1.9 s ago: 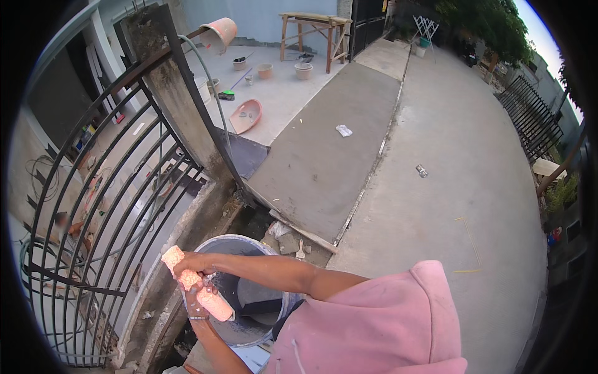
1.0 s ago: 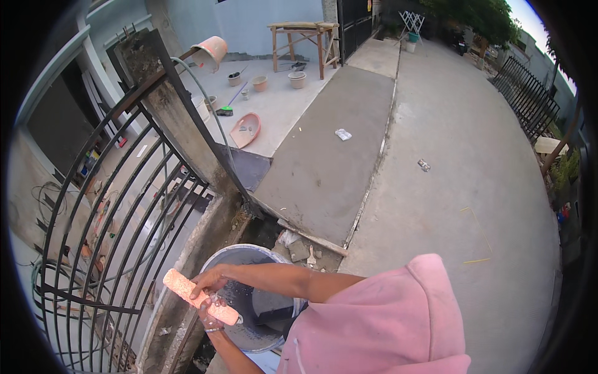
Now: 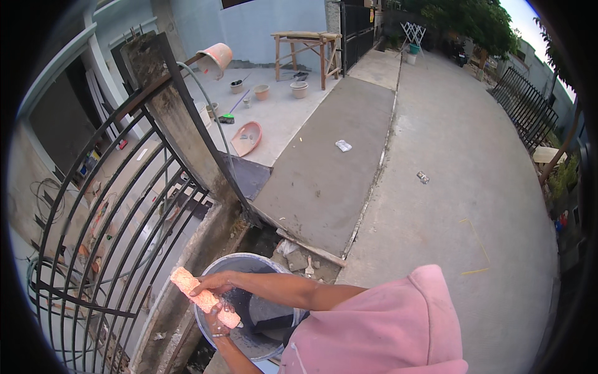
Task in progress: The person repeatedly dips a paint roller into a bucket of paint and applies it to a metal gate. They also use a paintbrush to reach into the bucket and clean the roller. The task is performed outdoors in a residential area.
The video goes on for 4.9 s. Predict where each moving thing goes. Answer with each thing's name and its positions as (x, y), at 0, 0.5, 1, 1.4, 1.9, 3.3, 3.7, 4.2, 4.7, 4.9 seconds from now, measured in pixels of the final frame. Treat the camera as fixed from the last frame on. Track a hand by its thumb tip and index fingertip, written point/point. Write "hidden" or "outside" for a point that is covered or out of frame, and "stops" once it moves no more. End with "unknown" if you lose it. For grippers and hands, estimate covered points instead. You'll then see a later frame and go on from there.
orange paint roller with white handle: (205, 297) (211, 292) (210, 298) (213, 297) (205, 304) (191, 293) (196, 288) (185, 287) (179, 290) (180, 286)
left hand: (220, 305)/(214, 296) (229, 297)/(221, 295) (231, 310)/(226, 302) (234, 305)/(224, 299) (225, 307)/(213, 305) (217, 313)/(210, 301) (221, 309)/(213, 302) (220, 304)/(207, 301) (213, 302)/(192, 303) (219, 298)/(198, 296)
right hand: (192, 297)/(188, 293) (200, 297)/(205, 292) (196, 296)/(189, 291) (198, 300)/(196, 293) (184, 306)/(184, 294) (185, 284)/(175, 284) (185, 295)/(184, 289) (177, 295)/(176, 283) (170, 297)/(166, 274) (169, 294)/(166, 270)

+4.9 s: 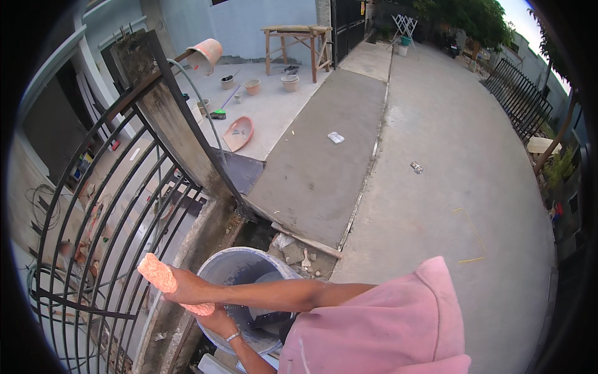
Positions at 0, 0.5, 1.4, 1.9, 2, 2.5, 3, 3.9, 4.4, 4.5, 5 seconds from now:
orange paint roller with white handle: (175, 285) (185, 279) (174, 280) (193, 279) (203, 275) (230, 303) (216, 299) (276, 301) (290, 305) (289, 305) (283, 305)
left hand: (214, 295)/(193, 295) (220, 302)/(206, 292) (206, 295)/(190, 298) (207, 289)/(210, 287) (209, 285)/(214, 283) (228, 284)/(225, 285) (212, 313)/(229, 301) (207, 323)/(197, 328) (204, 329)/(197, 336) (203, 329)/(195, 335) (204, 324)/(197, 331)
right hand: (164, 293)/(160, 270) (172, 281)/(172, 281) (160, 291)/(169, 260) (213, 246)/(217, 245) (231, 250)/(231, 245) (282, 259)/(273, 245) (284, 274)/(273, 265) (294, 299)/(297, 296) (306, 309)/(309, 307) (306, 306)/(308, 304) (295, 311)/(298, 310)

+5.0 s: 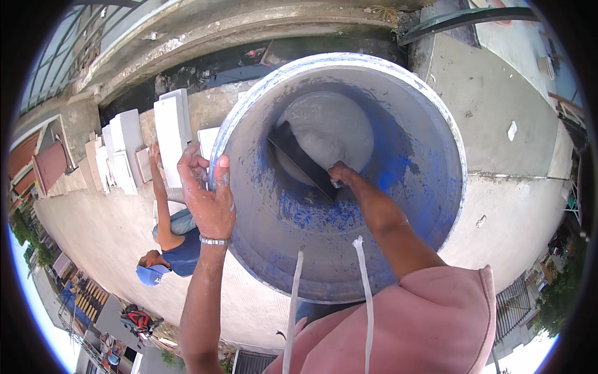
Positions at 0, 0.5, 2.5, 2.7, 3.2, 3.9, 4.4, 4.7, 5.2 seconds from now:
orange paint roller with white handle: (319, 140) (314, 133) hidden hidden (315, 166) (321, 174) (329, 156) (328, 177) (331, 173)
left hand: (226, 155)/(196, 145) (230, 162)/(199, 152) (246, 163)/(201, 140) (245, 160)/(202, 138) (236, 156)/(200, 139) (237, 160)/(199, 141) (248, 161)/(207, 139) (244, 162)/(202, 143) (247, 165)/(215, 141)
right hand: (327, 174)/(329, 176) (329, 155)/(330, 157) (334, 140)/(335, 145) (337, 143)/(337, 148) (350, 181)/(350, 188) (355, 200)/(356, 197) (350, 182)/(353, 182) (359, 193)/(358, 190) (360, 194)/(358, 191)

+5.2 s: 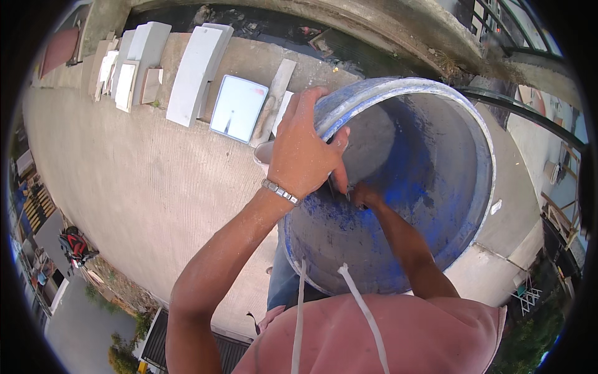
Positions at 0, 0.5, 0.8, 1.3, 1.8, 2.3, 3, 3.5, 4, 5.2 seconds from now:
orange paint roller with white handle: (340, 174) (337, 169) (334, 165) (333, 163) (332, 160) (341, 144) (334, 159) (328, 164) (320, 170) (426, 207)
left hand: (345, 134)/(325, 92) (339, 134)/(320, 99) (339, 131)/(317, 98) (328, 132)/(311, 98) (331, 128)/(307, 94) (318, 136)/(301, 97) (332, 130)/(307, 83) (332, 124)/(306, 77) (342, 118)/(320, 79) (439, 176)/(444, 184)
right hand: (358, 204)/(356, 200) (343, 163)/(345, 161) (349, 161)/(351, 160) (346, 162)/(348, 162) (355, 176)/(357, 176) (343, 161)/(345, 160) (345, 188)/(347, 189) (347, 161)/(348, 160) (354, 201)/(359, 202) (458, 273)/(470, 266)

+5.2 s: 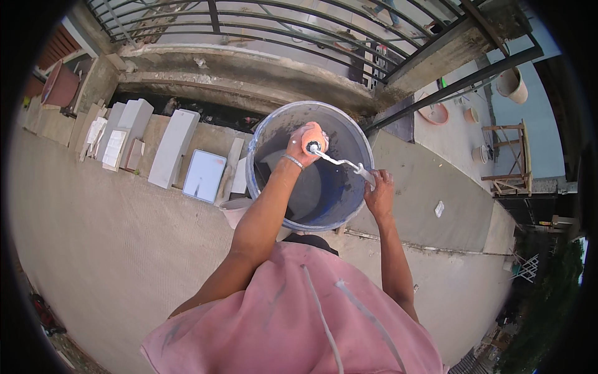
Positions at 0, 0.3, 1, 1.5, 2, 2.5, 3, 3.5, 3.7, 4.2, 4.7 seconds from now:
orange paint roller with white handle: (315, 143) (325, 137) (339, 170) (332, 173) (327, 159) (334, 144) (331, 131) (341, 131) (328, 127) (338, 138) (351, 154)
left hand: (311, 125)/(317, 130) (331, 125)/(334, 130) (333, 109)/(354, 116) (345, 130)/(342, 124) (341, 117)/(336, 119) (352, 98)/(353, 99) (347, 108)/(343, 109) (360, 100)/(360, 98) (343, 112)/(340, 110) (352, 124)/(355, 121) (372, 140)/(373, 138)
right hand: (369, 183)/(372, 173) (357, 154)/(347, 156) (349, 178)/(328, 176) (326, 176)/(323, 180) (320, 165)/(327, 158) (323, 163)/(320, 160) (318, 152)/(331, 143) (334, 157)/(326, 156) (316, 157)/(316, 153) (374, 118)/(352, 114) (368, 90)/(371, 95)

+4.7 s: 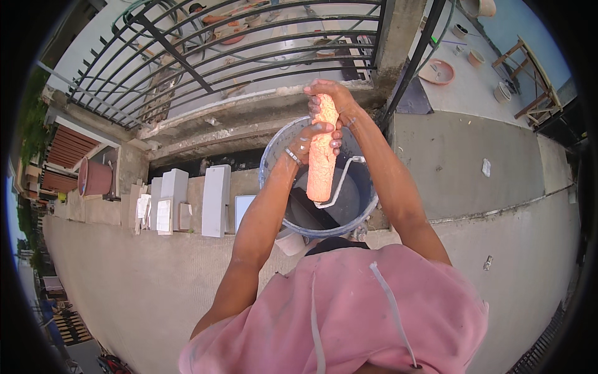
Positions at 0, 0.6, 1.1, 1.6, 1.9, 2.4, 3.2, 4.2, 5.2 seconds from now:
orange paint roller with white handle: (322, 150) (324, 131) (338, 131) (341, 101) (326, 92) (347, 83) (332, 48) (319, 62) (304, 141)
left hand: (333, 129)/(339, 126) (338, 130)/(328, 123) (350, 119)/(356, 115) (346, 119)/(331, 108) (336, 115)/(332, 100) (356, 95)/(356, 88) (337, 86)/(341, 68) (327, 84)/(331, 80) (274, 130)/(280, 141)
right hand: (307, 89)/(314, 91) (307, 81)/(316, 82) (337, 76)/(335, 79) (333, 57)/(343, 63) (342, 35)/(323, 40) (349, 28)/(347, 32) outside (350, 34)/(349, 41) (356, 170)/(368, 164)

